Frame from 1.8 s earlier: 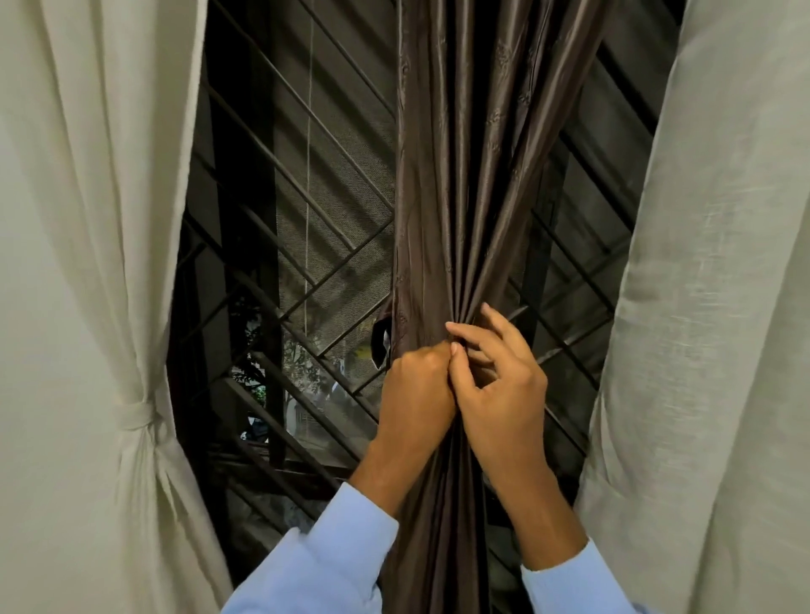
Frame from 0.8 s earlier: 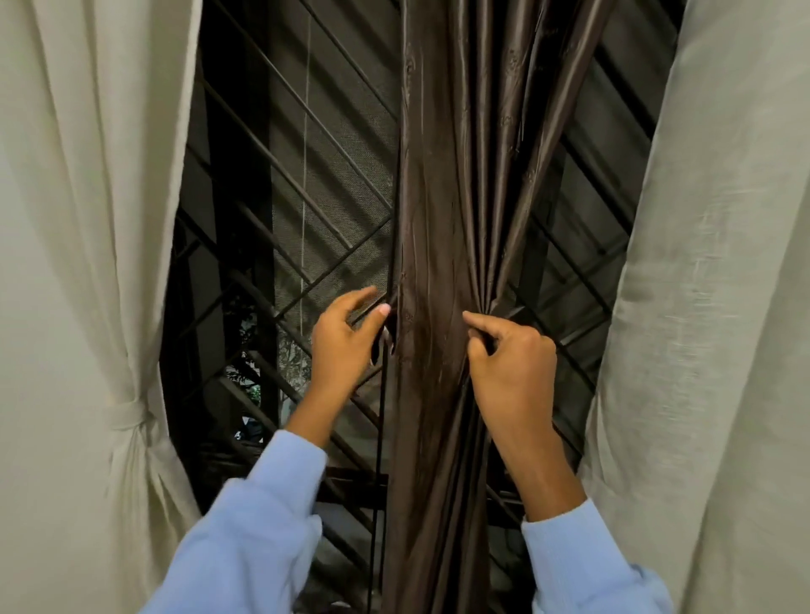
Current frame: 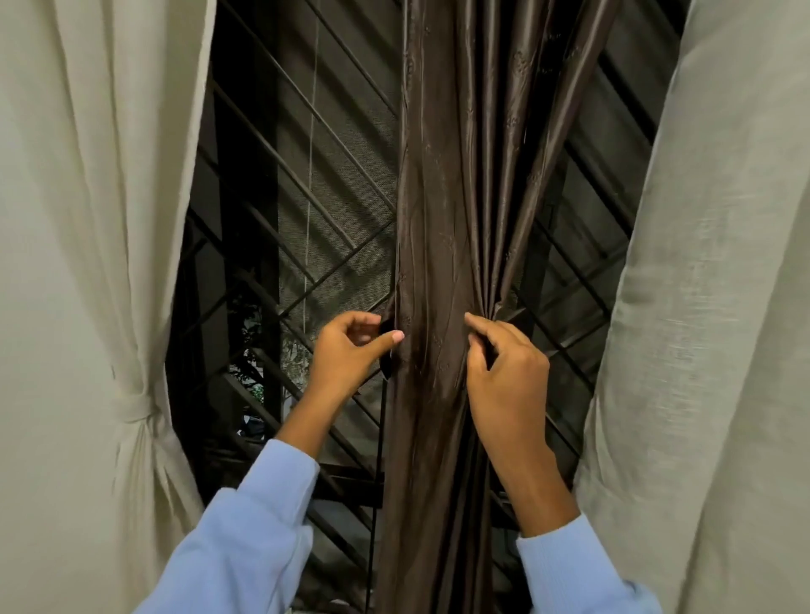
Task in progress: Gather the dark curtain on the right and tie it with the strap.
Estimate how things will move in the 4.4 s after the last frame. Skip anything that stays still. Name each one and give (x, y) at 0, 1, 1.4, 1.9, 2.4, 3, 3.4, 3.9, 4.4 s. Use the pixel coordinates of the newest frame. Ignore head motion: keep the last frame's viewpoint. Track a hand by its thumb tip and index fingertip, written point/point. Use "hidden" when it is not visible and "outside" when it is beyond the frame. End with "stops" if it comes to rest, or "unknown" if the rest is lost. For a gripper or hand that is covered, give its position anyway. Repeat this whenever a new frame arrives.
dark brown curtain: (445, 291) (440, 283) (443, 292) (453, 277) (458, 277) (457, 276) (455, 278) (433, 279) (465, 275)
dark brown tieback strap: (387, 339) (372, 328) (403, 326) (435, 310) (437, 316) (450, 325) (457, 324) (434, 327) (473, 328)
left hand: (397, 333)/(379, 319) (381, 321)/(380, 321) (444, 344)/(423, 327) (465, 313)/(456, 363) (423, 319)/(431, 332) (428, 285)/(445, 306) (442, 311)/(464, 321) (436, 328)/(455, 345) (435, 280)/(426, 283)
right hand: (478, 335)/(473, 307) (467, 345)/(467, 312) (462, 347)/(467, 310) (449, 352)/(466, 310) (482, 330)/(477, 362) (457, 332)/(456, 341) (469, 326)/(472, 320) (463, 339)/(475, 330) (483, 347)/(493, 329)

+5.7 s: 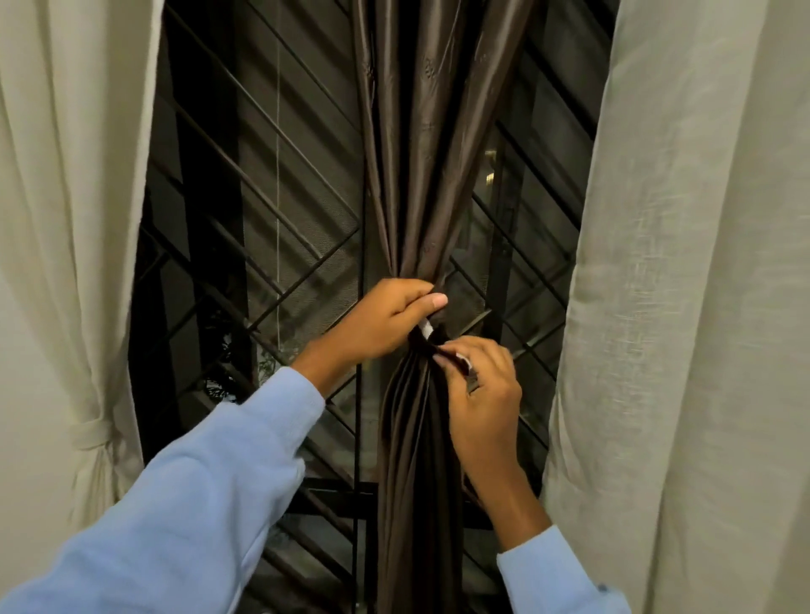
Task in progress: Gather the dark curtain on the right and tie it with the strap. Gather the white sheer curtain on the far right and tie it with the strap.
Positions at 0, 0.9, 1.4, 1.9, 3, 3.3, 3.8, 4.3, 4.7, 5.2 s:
dark brown curtain: (415, 260) (402, 242) (406, 254) (412, 253) (401, 342) (401, 343) (407, 332) (416, 359) (412, 371) (407, 391)
dark brown tieback strap: (430, 344) (414, 297) (415, 313) (416, 306) (409, 310) (411, 305) (416, 295) stops
left hand: (440, 296)/(421, 321) (394, 287)/(400, 275) (414, 317)/(406, 301) (409, 285)/(406, 280) (422, 286)/(418, 287) (426, 284)/(404, 248) (411, 343)/(404, 344) (405, 420)/(405, 439) (434, 473)/(431, 483) (523, 572)/(526, 576)
right hand: (444, 359)/(439, 346) (420, 266)/(430, 244) (405, 288)/(407, 278) (435, 304)/(430, 306) (422, 305)/(418, 313) (424, 305)/(422, 311) (417, 344)/(422, 331) (422, 411)/(427, 399) (453, 469)/(449, 461) (549, 580)/(535, 564)

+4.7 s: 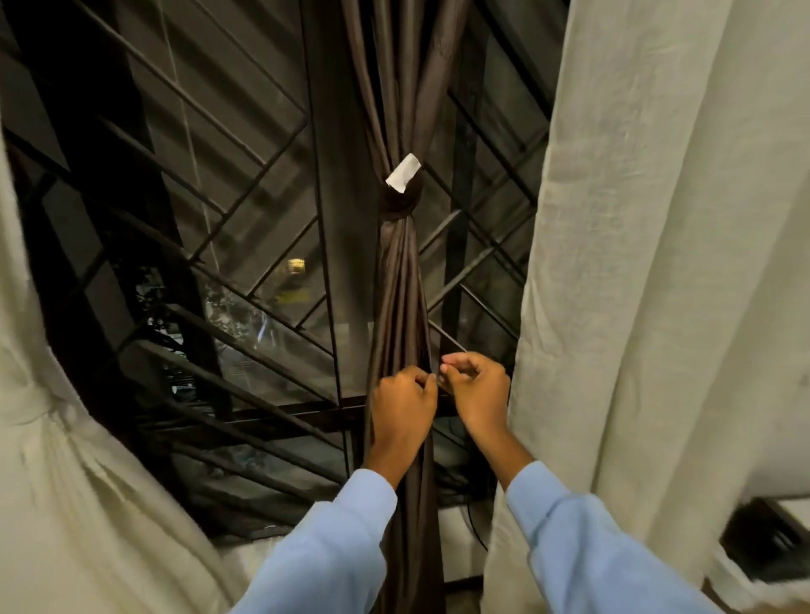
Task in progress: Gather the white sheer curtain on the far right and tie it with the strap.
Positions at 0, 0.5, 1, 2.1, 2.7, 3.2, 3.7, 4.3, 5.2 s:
dark brown curtain: (400, 279) (398, 299) stops
white sheer curtain: (652, 279) (652, 279) (652, 279) outside outside outside outside outside outside
left hand: (431, 373)/(429, 383) (518, 437)/(521, 440) (588, 431)/(573, 414) (572, 397)/(551, 381) (559, 399)/(562, 417) (624, 405)/(617, 415) (619, 403)/(621, 422) (578, 399)/(592, 415) (640, 404)/(628, 417)
right hand: (446, 366)/(443, 360) (538, 439)/(525, 429) (639, 443)/(632, 421) (622, 394)/(641, 376) (640, 391)/(644, 393) (603, 421)/(600, 421) (619, 432)/(609, 431) (711, 377)/(769, 368) (637, 415)/(631, 399)

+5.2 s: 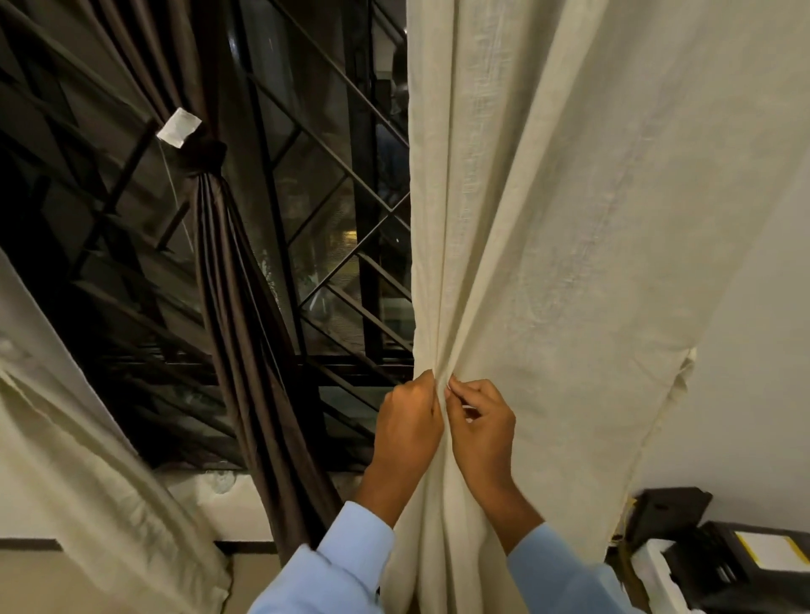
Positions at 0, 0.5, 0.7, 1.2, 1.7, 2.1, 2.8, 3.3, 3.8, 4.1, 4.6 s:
white sheer curtain: (525, 297) (521, 312) (516, 320) (536, 308) (520, 307) (511, 320) (523, 324) (525, 322) (542, 319) (542, 320) (534, 316)
white tieback strap: (677, 390) (677, 390) (677, 390) (677, 390) (605, 372) (542, 375) (552, 391) (583, 388) (628, 398) (625, 388) (598, 343)
left hand: (437, 380)/(432, 392) (446, 372)/(440, 400) (443, 371)/(437, 394) (429, 377)/(423, 399) (456, 387)/(452, 404) (502, 401)/(498, 421) (515, 403)/(508, 427) (508, 403)/(502, 425) (498, 401)/(494, 421) (500, 402)/(494, 421) (500, 408)/(497, 432)
right hand: (449, 393)/(446, 376) (449, 402)/(442, 386) (495, 407)/(487, 381) (600, 377)/(672, 370) (569, 388)/(579, 385) (515, 422)/(516, 420) (556, 419)/(574, 396) (601, 405)/(610, 396) (643, 411)/(655, 405) (615, 398)/(649, 382) (593, 365)/(622, 329)

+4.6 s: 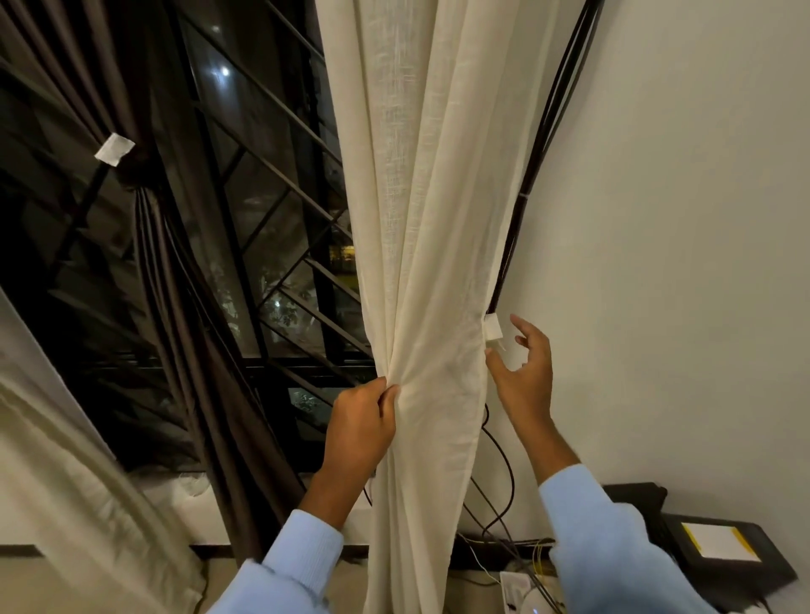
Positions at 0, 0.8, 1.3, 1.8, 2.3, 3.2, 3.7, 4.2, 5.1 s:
white sheer curtain: (424, 304) (447, 301) (422, 310) (433, 309) (431, 300) (418, 289) (400, 285) (416, 285) (427, 281)
white tieback strap: (492, 329) (530, 367) (453, 378) (449, 379) (479, 381) (438, 368) (451, 337) (439, 367) (441, 367)
left hand: (393, 385)/(390, 406) (399, 386)/(391, 412) (438, 384)/(434, 387) (442, 389)/(440, 398) (419, 383)/(408, 408) (425, 383)/(424, 355) (390, 371)/(392, 355) (414, 381)/(425, 370) (387, 359)/(407, 364)
right hand: (487, 349)/(513, 317) (495, 359)/(524, 344) (444, 371)/(451, 357) (430, 374)/(440, 363) (481, 378)/(480, 374) (435, 338)/(428, 330) (480, 334)/(478, 336) (443, 309)/(429, 321) (448, 333)/(425, 341)

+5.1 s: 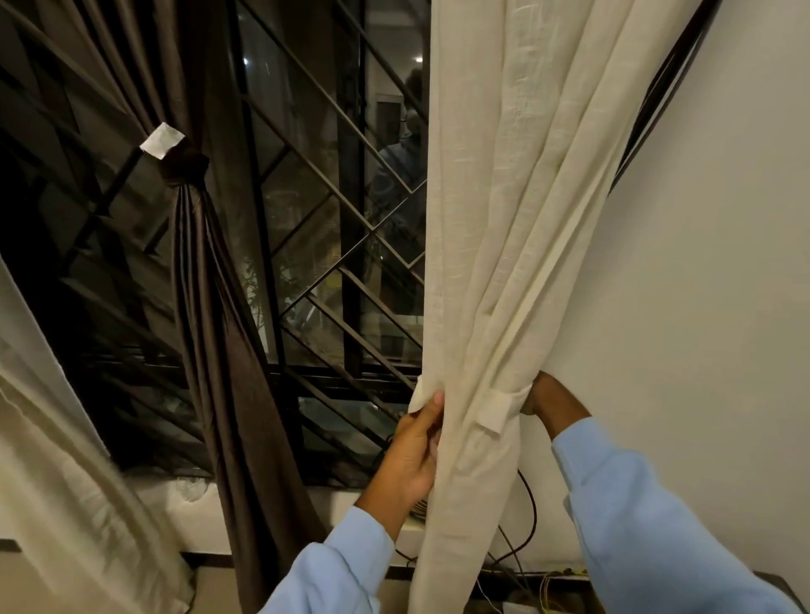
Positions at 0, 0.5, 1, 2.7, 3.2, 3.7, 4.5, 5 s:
white sheer curtain: (487, 310) (497, 314) (507, 319) hidden (468, 314) (470, 301) (460, 292) (473, 308)
white tieback strap: (500, 406) (532, 421) (571, 438) hidden (479, 416) (481, 427) (489, 377) (484, 367)

